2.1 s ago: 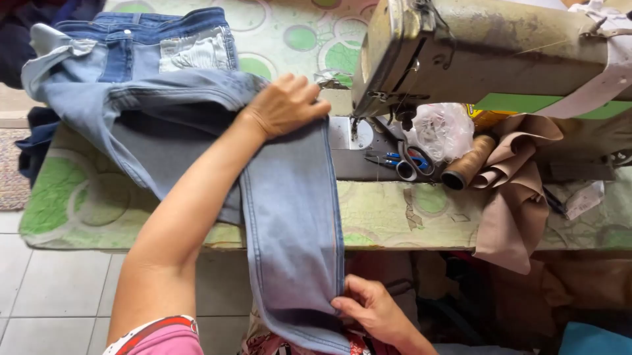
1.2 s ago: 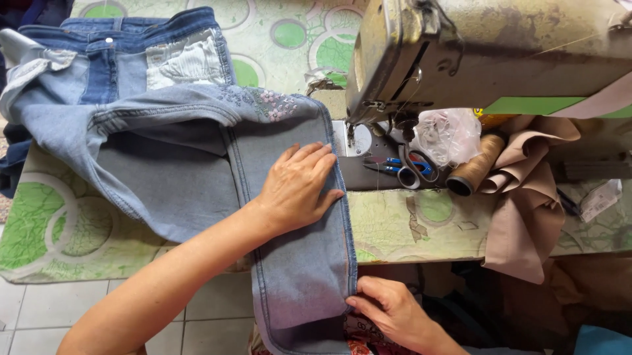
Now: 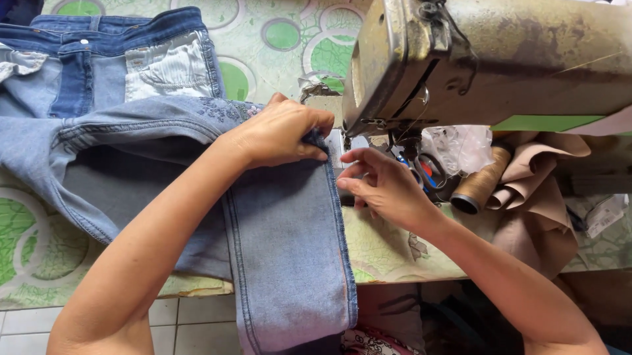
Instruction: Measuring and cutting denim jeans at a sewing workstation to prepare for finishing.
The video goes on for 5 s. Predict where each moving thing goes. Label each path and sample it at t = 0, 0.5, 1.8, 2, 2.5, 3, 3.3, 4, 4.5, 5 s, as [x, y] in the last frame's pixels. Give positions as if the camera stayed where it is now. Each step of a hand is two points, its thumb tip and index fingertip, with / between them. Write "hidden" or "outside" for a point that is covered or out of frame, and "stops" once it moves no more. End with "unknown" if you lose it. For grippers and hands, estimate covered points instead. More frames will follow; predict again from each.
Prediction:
light blue denim jeans: [197, 153] [196, 156] [198, 167] [198, 169] [198, 168] [210, 160] [214, 156] [217, 151] [225, 142] [226, 138]
left hand: [325, 160]/[321, 141] [330, 174]/[322, 157] [338, 202]/[321, 180] [342, 223]/[327, 169] [339, 230]/[329, 167] [351, 215]/[336, 153] [351, 207]/[337, 146] [352, 203]/[338, 141] [354, 193]/[350, 128] [354, 192]/[349, 131]
right hand: [340, 187]/[343, 163] [334, 197]/[338, 191] [362, 256]/[342, 246] [361, 272]/[342, 262] [355, 159]/[357, 152] [382, 232]/[384, 230] [355, 157]/[368, 151] [382, 168]/[365, 162] [365, 187]/[352, 181] [371, 187]/[352, 177]

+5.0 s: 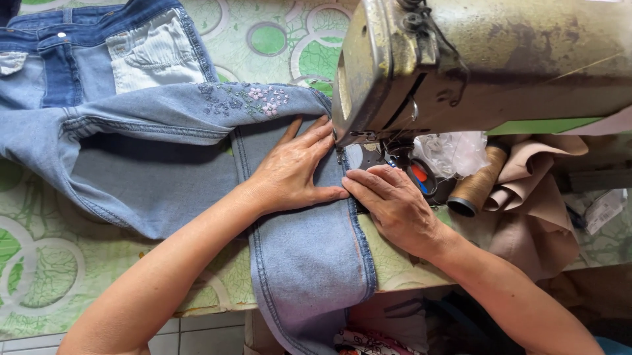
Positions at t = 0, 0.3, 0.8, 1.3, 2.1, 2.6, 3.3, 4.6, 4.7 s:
light blue denim jeans: [212, 148] [212, 147] [213, 143] [203, 143] [204, 157] [207, 158] [213, 143] [225, 137] [221, 137]
left hand: [348, 197]/[340, 134] [348, 198]/[336, 134] [347, 195]/[336, 128] [334, 192]/[326, 158] [266, 267]/[268, 228] [290, 239]/[226, 198] [167, 213]/[179, 183] [360, 273]/[367, 223] [360, 284]/[369, 242]
right hand: [365, 191]/[345, 182] [365, 193]/[341, 185] [367, 190]/[344, 181] [378, 201]/[344, 192] [363, 326]/[356, 307] [355, 332]/[355, 325] [357, 320]/[364, 326] [350, 318]/[376, 331] [350, 319]/[367, 328]

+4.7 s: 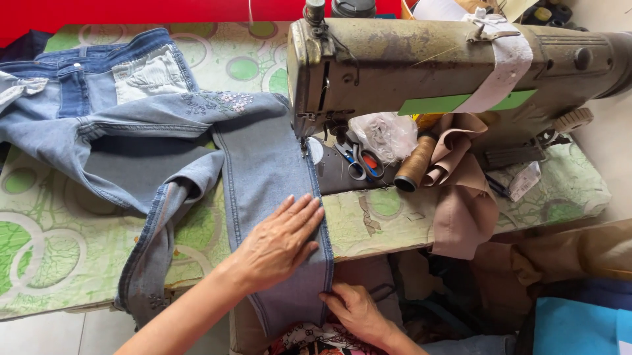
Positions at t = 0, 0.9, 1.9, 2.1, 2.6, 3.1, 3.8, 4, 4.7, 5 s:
light blue denim jeans: [202, 136] [188, 134] [192, 125] [190, 122] [188, 118] [186, 115] [184, 116] [184, 114] [185, 110] [183, 108]
left hand: [319, 244]/[324, 209] [307, 237]/[300, 242] [290, 223]/[298, 211] [287, 217]/[297, 202] [286, 195]/[295, 183] [286, 174]/[291, 167] [289, 185]/[291, 179] [300, 222]/[300, 213] [296, 214]/[301, 199] [293, 200]/[299, 186]
right hand: [323, 296]/[339, 303] [308, 227]/[302, 207] [307, 228]/[305, 209] [305, 220]/[303, 200] [300, 200]/[296, 184] [302, 194]/[298, 175] [305, 213]/[296, 180] [310, 225]/[303, 198] [307, 215]/[302, 196] [304, 202]/[301, 184]

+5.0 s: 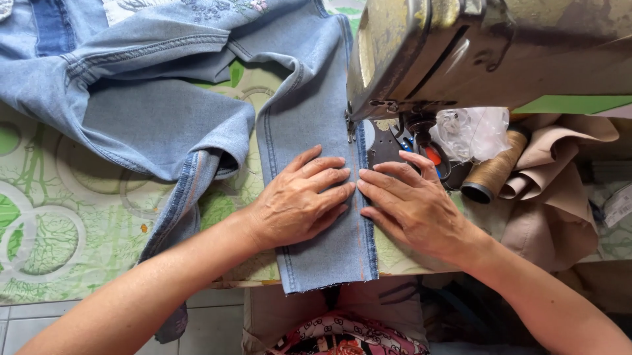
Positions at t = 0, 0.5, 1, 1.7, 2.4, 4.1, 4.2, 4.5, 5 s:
light blue denim jeans: [211, 65] [211, 62] [210, 107] [209, 115] stops
left hand: [346, 204]/[356, 187] [345, 183]/[351, 173] [296, 262]/[341, 246] [296, 299]/[306, 265] [315, 324]/[311, 299] unknown
right hand: [361, 209]/[359, 186] [363, 186]/[354, 167] [392, 250]/[366, 231] [404, 273]/[378, 261] outside/[326, 330] outside outside outside outside

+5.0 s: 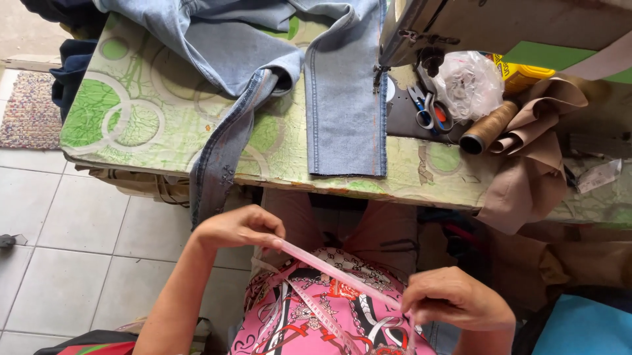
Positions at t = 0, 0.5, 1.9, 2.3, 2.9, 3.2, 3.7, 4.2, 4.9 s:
pink measuring tape: [338, 273] [363, 208] [337, 229] [346, 221] [358, 201] [366, 202] [364, 211] [366, 208] [365, 199]
left hand: [282, 245]/[277, 250] [359, 193]/[360, 193] [300, 231]/[294, 241] [303, 195]/[298, 193] [353, 155]/[355, 159] [358, 151]/[360, 154] [360, 152]/[361, 156] [358, 170]/[367, 158] [359, 177]/[375, 159]
right hand: [414, 316]/[401, 310] [367, 218]/[362, 217] [375, 235]/[368, 227] [399, 249]/[401, 245] [368, 220]/[362, 222] [375, 225]/[373, 226] [364, 231]/[363, 232] [365, 228]/[363, 229] [373, 225]/[371, 217]

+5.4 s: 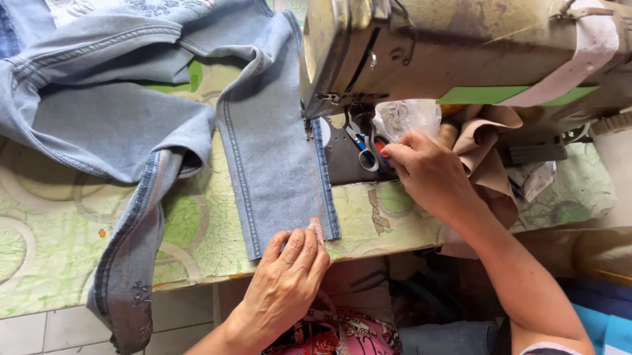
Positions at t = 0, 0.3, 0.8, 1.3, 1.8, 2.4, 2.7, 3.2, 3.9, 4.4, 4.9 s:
pink measuring tape: [318, 233] [315, 229] [311, 221] [313, 224] [310, 223] [318, 252] [317, 248] [321, 242] [297, 223] [274, 233] [278, 231]
red tailor's chalk: [382, 149] [382, 145] [382, 140] [346, 200] [357, 195] [369, 190] [380, 206] stops
left hand: [321, 252]/[320, 232] [317, 247]/[318, 231] [313, 244]/[316, 225] [333, 251]/[320, 230] [326, 246]/[318, 229] [308, 225]/[312, 226] [292, 225]/[300, 227] [309, 227]/[301, 232] [253, 246]/[244, 237] [270, 272]/[254, 250] [268, 272]/[255, 247]
right hand: [393, 159]/[388, 151] [402, 149]/[400, 157] [395, 147]/[386, 140] [350, 205]/[341, 195] [321, 219]/[310, 209] [376, 188]/[369, 186] [390, 200]/[385, 193] [317, 253]/[323, 218] [329, 227]/[327, 220] [312, 227]/[306, 222] [311, 228]/[309, 223]

